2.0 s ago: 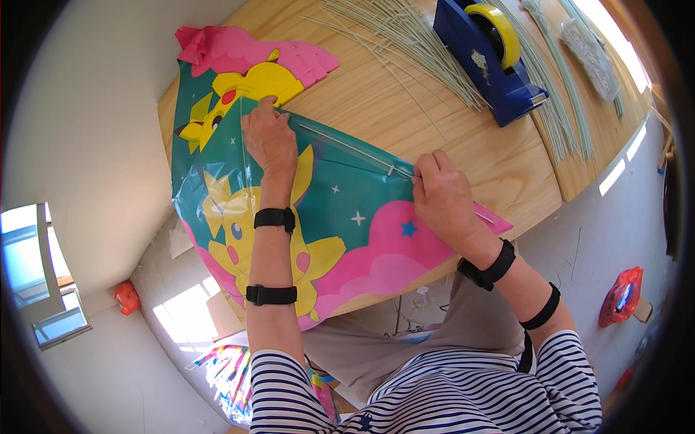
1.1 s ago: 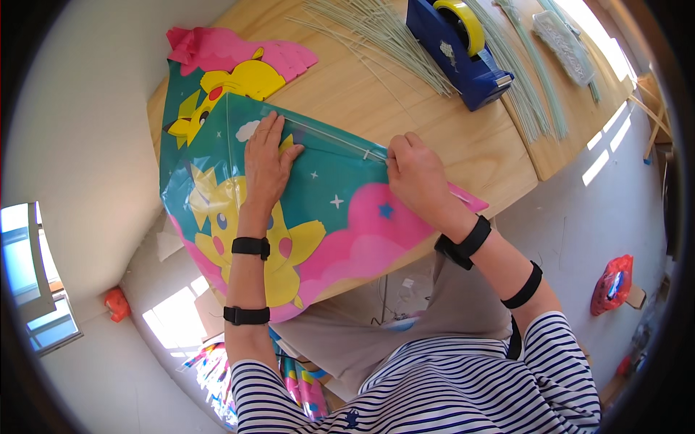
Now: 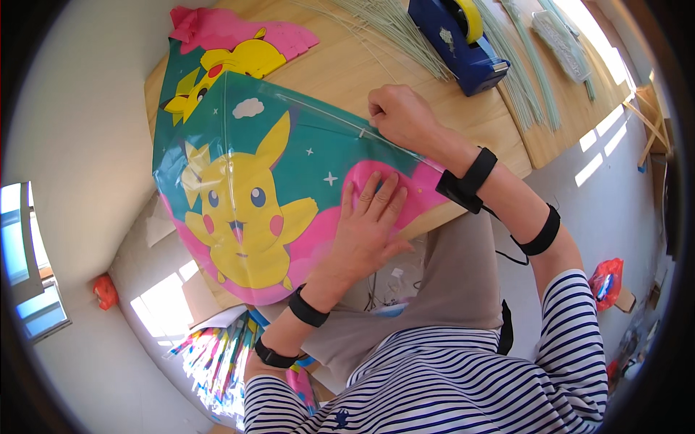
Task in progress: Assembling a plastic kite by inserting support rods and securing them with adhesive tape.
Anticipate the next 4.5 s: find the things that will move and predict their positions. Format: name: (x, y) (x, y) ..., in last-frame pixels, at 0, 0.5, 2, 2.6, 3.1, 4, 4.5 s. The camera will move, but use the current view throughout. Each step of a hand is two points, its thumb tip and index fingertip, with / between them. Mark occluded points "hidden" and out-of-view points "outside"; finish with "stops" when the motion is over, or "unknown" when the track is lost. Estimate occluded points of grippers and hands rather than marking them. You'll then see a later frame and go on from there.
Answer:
teal and pink Pikachu kite sheet: (278, 179) (266, 175) (277, 174) (278, 180) (280, 177) (296, 184) (308, 184)
thin white support rod: (367, 132) (347, 123) (363, 125) (370, 135) (370, 135) (370, 135) (357, 143)
left hand: (408, 246)/(404, 190) (278, 129)/(279, 105) (276, 111)/(277, 90) (374, 193)/(371, 152) (401, 221)/(389, 171) (402, 205)/(405, 188) (458, 186)/(455, 175)
right hand: (379, 116)/(383, 114) (314, 105)/(315, 104) (368, 121)/(369, 117) (403, 119)/(404, 119) (368, 113)/(370, 112) (489, 175)/(493, 174) (472, 187)/(477, 188)

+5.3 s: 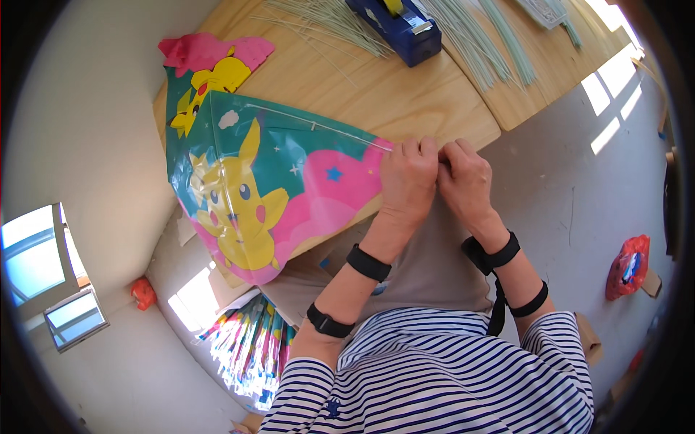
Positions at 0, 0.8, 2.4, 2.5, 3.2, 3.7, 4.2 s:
left hand: (426, 159)/(426, 153) (413, 156)/(412, 147) (405, 158)/(403, 155) (405, 159)/(402, 155) (408, 166)/(407, 160) (404, 157)/(401, 156) (396, 150)/(394, 152)
right hand: (440, 161)/(445, 161) (439, 161)/(444, 161) (419, 155)/(419, 151) stops

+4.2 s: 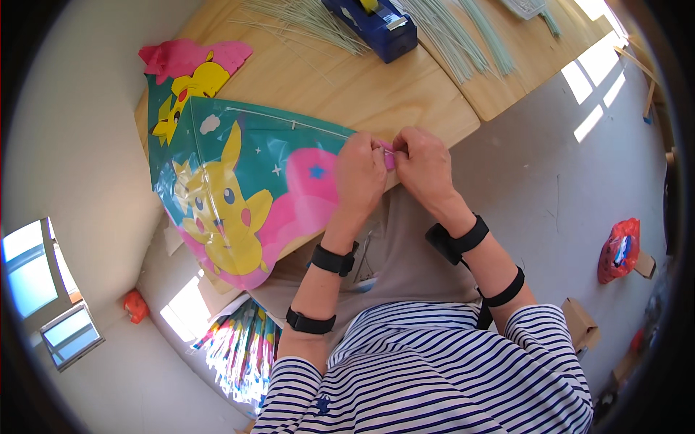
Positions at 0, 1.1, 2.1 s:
left hand: (377, 147)/(375, 149) (292, 120)/(293, 123) (217, 100)/(218, 102)
right hand: (401, 150)/(400, 147) (360, 140)/(362, 141) (359, 142)/(361, 141)

